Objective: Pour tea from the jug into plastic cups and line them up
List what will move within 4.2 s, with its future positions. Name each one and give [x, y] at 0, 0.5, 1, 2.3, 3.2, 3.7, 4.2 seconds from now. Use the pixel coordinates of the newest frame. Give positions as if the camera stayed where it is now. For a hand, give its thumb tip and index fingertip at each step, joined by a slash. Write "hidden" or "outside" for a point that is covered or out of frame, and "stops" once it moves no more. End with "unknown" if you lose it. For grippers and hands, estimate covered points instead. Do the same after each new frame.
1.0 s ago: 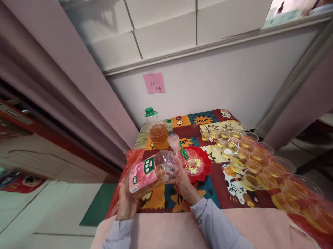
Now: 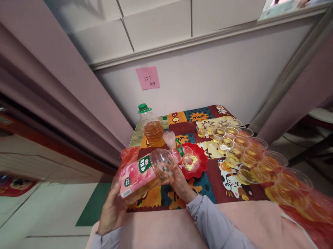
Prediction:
left hand: [123, 180]/[127, 171] [123, 178]/[126, 169] [123, 176]/[127, 168] [126, 173]/[129, 164] stops

